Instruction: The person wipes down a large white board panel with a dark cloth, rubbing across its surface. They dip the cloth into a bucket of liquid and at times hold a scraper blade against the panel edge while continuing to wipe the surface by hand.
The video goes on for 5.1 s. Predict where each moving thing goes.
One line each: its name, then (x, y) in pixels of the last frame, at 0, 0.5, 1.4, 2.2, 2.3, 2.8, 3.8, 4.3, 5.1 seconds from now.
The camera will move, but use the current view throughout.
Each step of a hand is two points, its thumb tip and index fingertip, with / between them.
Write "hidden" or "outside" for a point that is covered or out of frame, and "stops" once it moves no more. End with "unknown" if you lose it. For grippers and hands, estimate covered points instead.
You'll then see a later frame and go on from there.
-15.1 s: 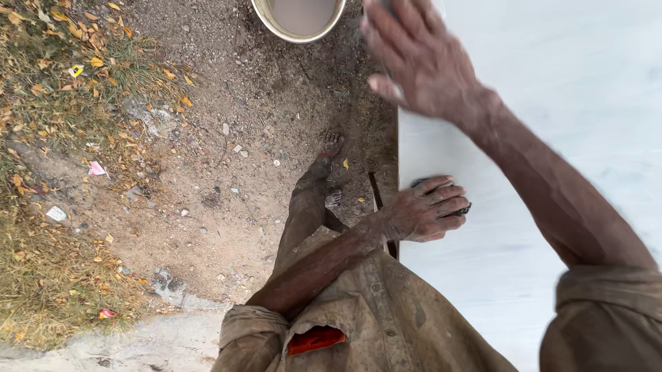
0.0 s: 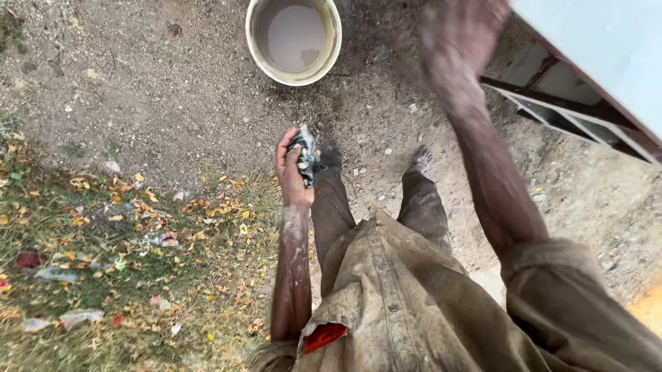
dark striped cloth: (304, 155) (307, 142) (311, 38) (325, 59) (327, 61) (339, 79) hidden hidden hidden
flat gray scraper sheet: hidden (346, 112) hidden hidden hidden (280, 123) (331, 122) (397, 143) (404, 155)
left hand: (298, 146)/(290, 129) (313, 108)/(331, 103) (295, 38)/(299, 42) (308, 31)/(306, 42) (302, 33)/(304, 39) (275, 131)/(276, 122) (325, 149)/(306, 134) (400, 159)/(375, 151) (407, 168)/(386, 159)
right hand: (460, 23)/outside (352, 102)/(347, 86) (306, 43)/(305, 18) (317, 58)/(308, 40) (311, 56)/(305, 36) (358, 48)/(345, 51) unknown

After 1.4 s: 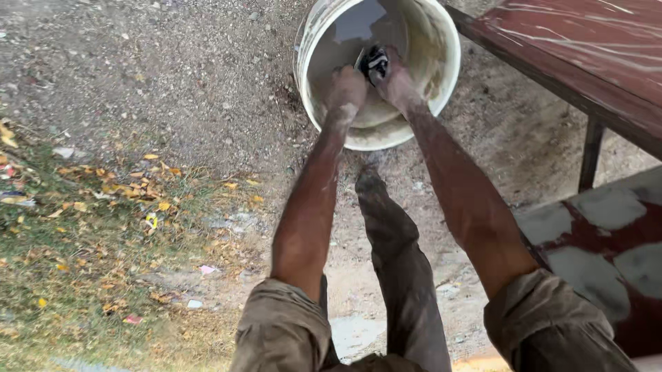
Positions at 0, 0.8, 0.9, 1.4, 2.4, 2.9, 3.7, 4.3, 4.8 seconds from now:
dark striped cloth: (374, 62) (391, 128) (393, 135) (408, 195) hidden hidden hidden hidden hidden
flat gray scraper sheet: hidden hidden hidden (295, 218) (372, 264) (426, 307) (419, 309) (394, 296) (366, 280)
left hand: (363, 61)/(362, 65) (381, 58)/(368, 66) (374, 57)/(369, 63) (282, 234)/(287, 208) (349, 315)/(327, 264) (427, 346)/(396, 303) (420, 340)/(396, 304) (386, 322)/(373, 293) (350, 305)/(340, 280)
right hand: (365, 65)/(383, 33) (360, 79)/(361, 50) (356, 75)/(363, 43) (463, 181)/(436, 158) unknown

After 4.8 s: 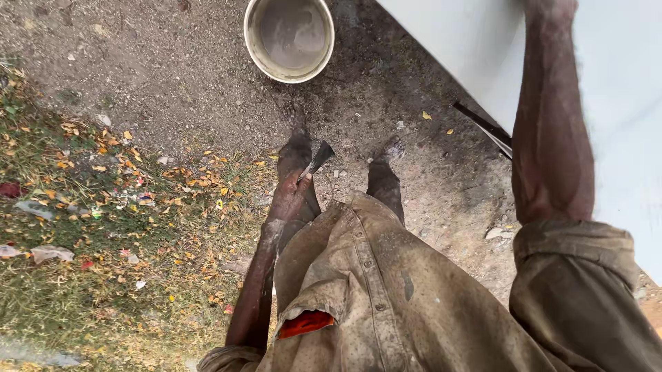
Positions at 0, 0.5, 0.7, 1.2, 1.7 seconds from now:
dark striped cloth: hidden hidden (320, 82) (301, 55) (292, 66)
flat gray scraper sheet: (319, 159) (315, 161) (289, 169) (251, 213) (234, 168)
left hand: (310, 175)/(305, 166) (306, 180)/(302, 173) (282, 184)/(281, 180) (248, 222)/(253, 228) (236, 179)/(240, 182)

